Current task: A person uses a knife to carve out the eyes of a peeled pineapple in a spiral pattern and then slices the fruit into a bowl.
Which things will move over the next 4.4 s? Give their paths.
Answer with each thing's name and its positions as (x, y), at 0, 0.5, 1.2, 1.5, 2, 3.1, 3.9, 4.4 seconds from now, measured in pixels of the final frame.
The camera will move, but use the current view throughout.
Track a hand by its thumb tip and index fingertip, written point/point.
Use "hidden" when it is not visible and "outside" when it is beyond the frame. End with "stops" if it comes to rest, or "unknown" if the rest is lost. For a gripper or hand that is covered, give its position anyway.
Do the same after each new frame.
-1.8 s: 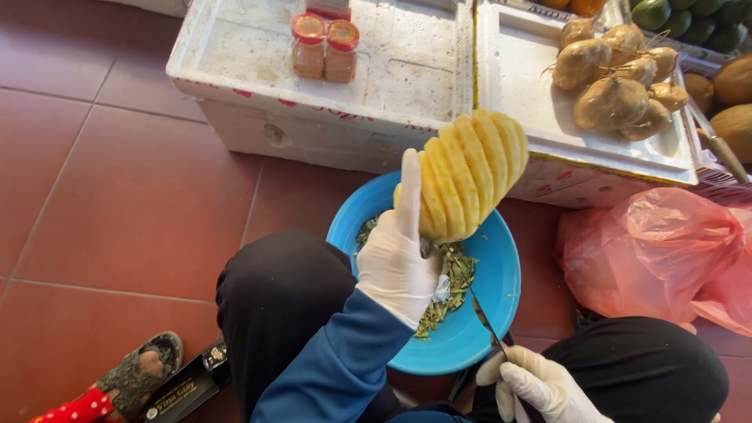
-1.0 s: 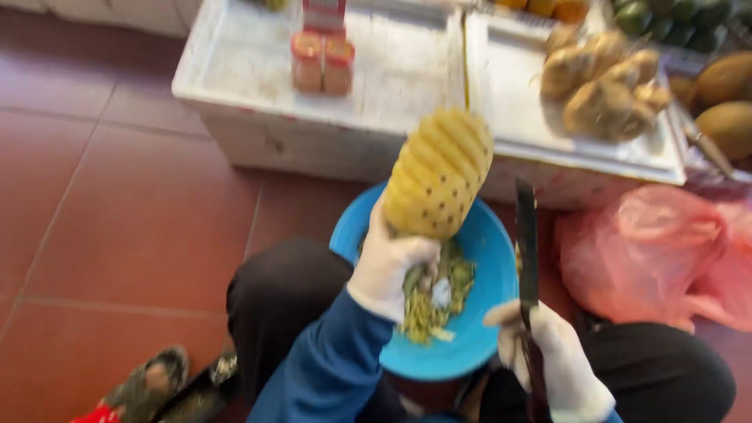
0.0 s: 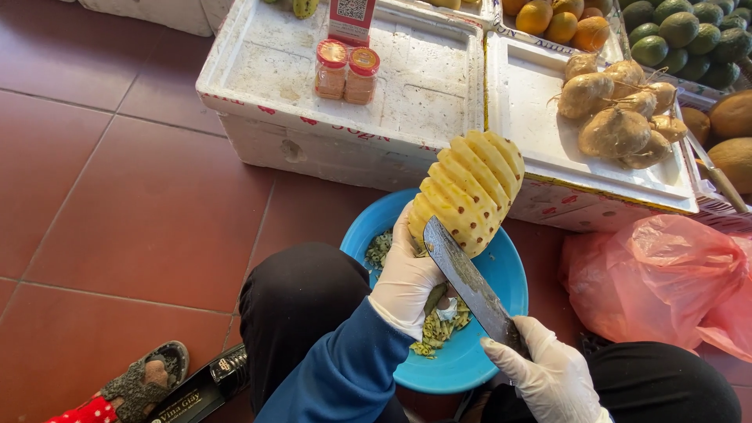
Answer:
peeled pineapple: (465, 195) (470, 205) (487, 217) (493, 219) (487, 204) (505, 209) (511, 217) (530, 236)
dark-bladed knife: (484, 303) (490, 328) (507, 299) (498, 280) (492, 313) (491, 298) (530, 304) (531, 282)
left hand: (457, 263)/(432, 201) (468, 272)/(422, 199) (468, 287)/(441, 210) (469, 295)/(437, 208) (463, 286)/(446, 201) (474, 288)/(447, 188) (470, 297)/(464, 200) (477, 308)/(472, 203)
right hand: (485, 340)/(493, 320) (492, 349)/(474, 355) (530, 345)/(483, 369) (521, 324)/(473, 355) (508, 375)/(493, 361) (498, 340)/(479, 343) (553, 363)/(494, 388) (557, 335)/(491, 364)

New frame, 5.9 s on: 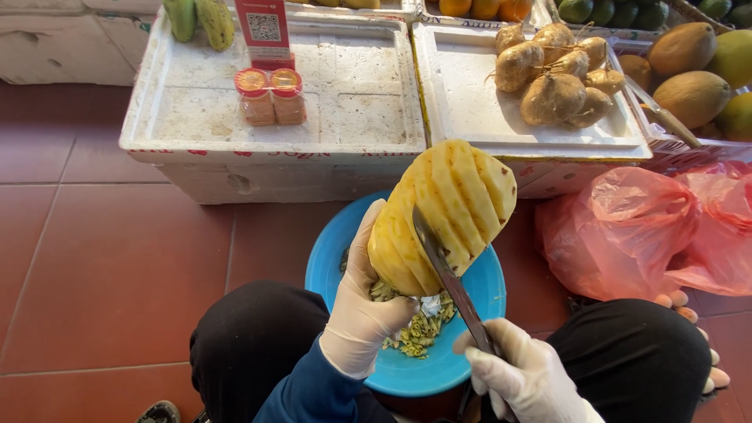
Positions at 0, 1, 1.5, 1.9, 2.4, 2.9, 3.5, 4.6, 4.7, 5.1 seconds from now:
peeled pineapple: (439, 220) (452, 232) (444, 232) (409, 203) (423, 210) (426, 220) (438, 223) (448, 224) (439, 220) (442, 228)
dark-bladed knife: (458, 296) (492, 294) (520, 290) (467, 306) (504, 318) (500, 325) (456, 325) (482, 317) (496, 309) (485, 309)
left hand: (414, 306)/(388, 208) (409, 326)/(404, 220) (414, 313)/(393, 209) (397, 298)/(358, 202) (408, 299)/(396, 234) (409, 300)/(413, 244) (414, 306)/(426, 266) (435, 310)/(425, 249) (428, 307)/(421, 248) (417, 310)/(432, 251)
right hand: (469, 354)/(456, 347) (520, 364)/(468, 391) (536, 345)/(474, 378) (497, 371)/(463, 388) (525, 377)/(474, 379) (511, 376)/(476, 367) (471, 378)/(460, 360) (499, 391)/(465, 384) (509, 385)/(468, 385) (514, 364)/(465, 400)

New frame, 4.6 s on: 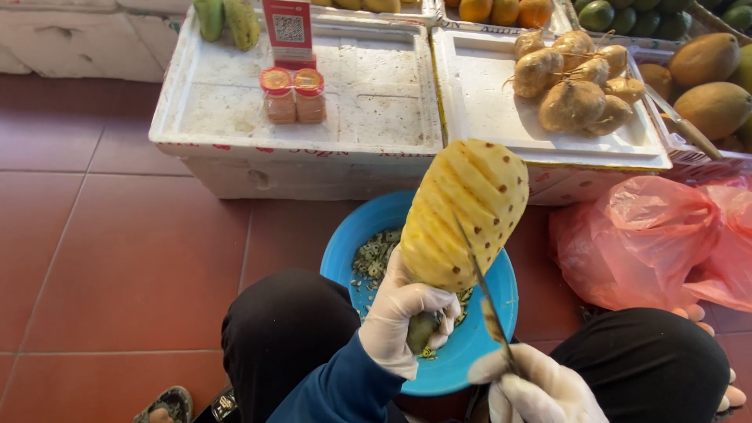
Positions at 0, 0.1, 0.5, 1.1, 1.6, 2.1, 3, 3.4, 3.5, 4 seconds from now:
peeled pineapple: (463, 216) (454, 213) (456, 220) (480, 234) (431, 209) (434, 214) (441, 218) (445, 221) (454, 225) (428, 211)
dark-bladed knife: (491, 310) (505, 303) (495, 301) (498, 287) (459, 317) (463, 316) (483, 304) (483, 304) (476, 293) (484, 313)
left hand: (447, 296)/(439, 241) (440, 294)/(434, 240) (429, 296)/(445, 243) (448, 318)/(450, 252) (416, 282)/(422, 240) (422, 284)/(426, 247) (424, 287)/(429, 243) (427, 294)/(432, 250) (432, 297)/(432, 257) (417, 280)/(418, 244)
right hand: (505, 380)/(472, 374) (516, 375)/(475, 375) (521, 354)/(471, 388) (528, 345)/(486, 397) (474, 371)/(466, 359) (474, 366)/(466, 357) (512, 352)/(466, 392) (508, 354)/(465, 392) (504, 341)/(464, 381) (509, 378)/(484, 373)

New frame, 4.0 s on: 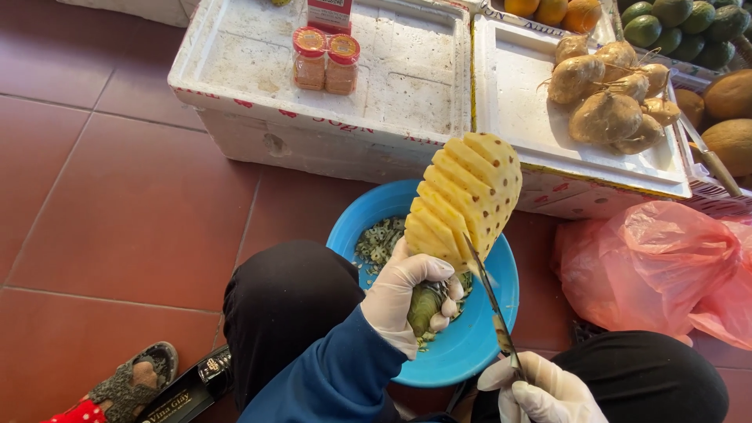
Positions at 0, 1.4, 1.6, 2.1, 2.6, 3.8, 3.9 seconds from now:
peeled pineapple: (463, 206) (478, 225) (488, 227) (463, 216) (462, 214) (466, 219) (467, 219)
dark-bladed knife: (497, 317) (504, 330) (505, 326) (489, 337) (488, 332) (498, 325) (498, 324)
left hand: (443, 275)/(445, 238) (448, 280)/(462, 294) (454, 287)/(471, 298) (446, 281)/(452, 254) (449, 287)/(451, 245) (452, 288)/(452, 255) (453, 288)/(452, 256)
right hand: (516, 386)/(488, 377) (529, 389)/(485, 400) (526, 384)/(482, 395) (507, 393)/(493, 379) (503, 390)/(493, 379) (525, 385)/(484, 392) (524, 385)/(483, 392)

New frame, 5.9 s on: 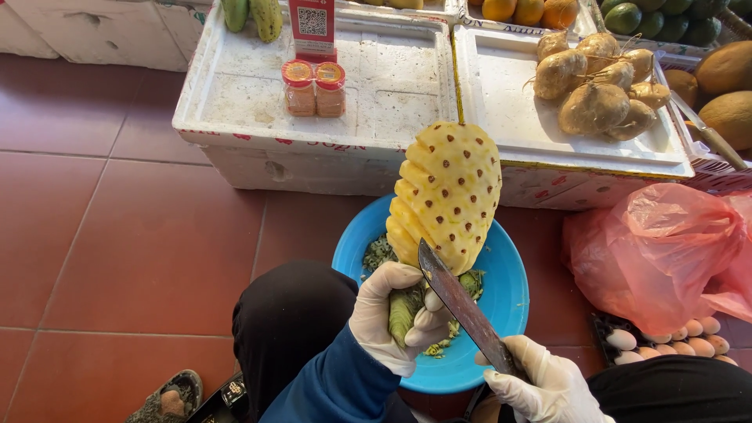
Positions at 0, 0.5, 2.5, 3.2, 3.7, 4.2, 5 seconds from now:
peeled pineapple: (445, 201) (446, 209) (452, 213) (455, 216) (463, 219) (453, 215) (460, 216)
dark-bladed knife: (474, 323) (473, 327) (550, 312) (500, 317) (500, 309) (557, 317) (486, 335)
left hand: (417, 275)/(443, 272) (417, 282)/(442, 281) (426, 289)/(459, 285) (427, 291)/(462, 274) (435, 293)/(464, 287) (434, 291)/(465, 261) (422, 292)/(461, 287)
right hand: (489, 375)/(481, 358) (490, 376)/(479, 354) (555, 368)/(516, 372) (530, 383)/(485, 394) (526, 371)/(480, 391) (553, 385)/(501, 387) (509, 393)/(498, 372)

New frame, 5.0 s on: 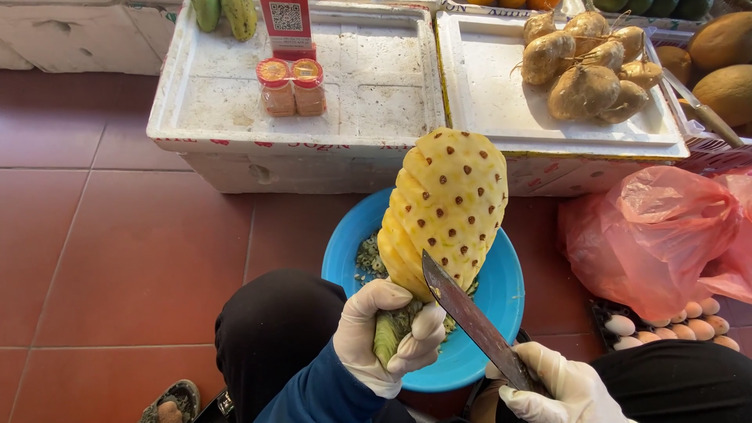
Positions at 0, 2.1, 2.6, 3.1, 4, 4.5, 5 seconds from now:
peeled pineapple: (443, 215) (469, 237) (446, 224) (458, 229) (451, 218) (463, 229) (467, 236)
dark-bladed knife: (479, 331) (501, 307) (493, 319) (483, 314) (500, 312) (513, 311) (511, 311)
left hand: (407, 296)/(447, 289) (421, 321)/(449, 335) (424, 309)/(452, 266) (430, 321)/(460, 279) (433, 312)/(438, 243) (425, 317)/(464, 288) (427, 325)/(456, 284)
right hand: (503, 390)/(492, 368) (533, 377)/(480, 397) (512, 387)/(498, 374) (504, 382)/(490, 367) unknown

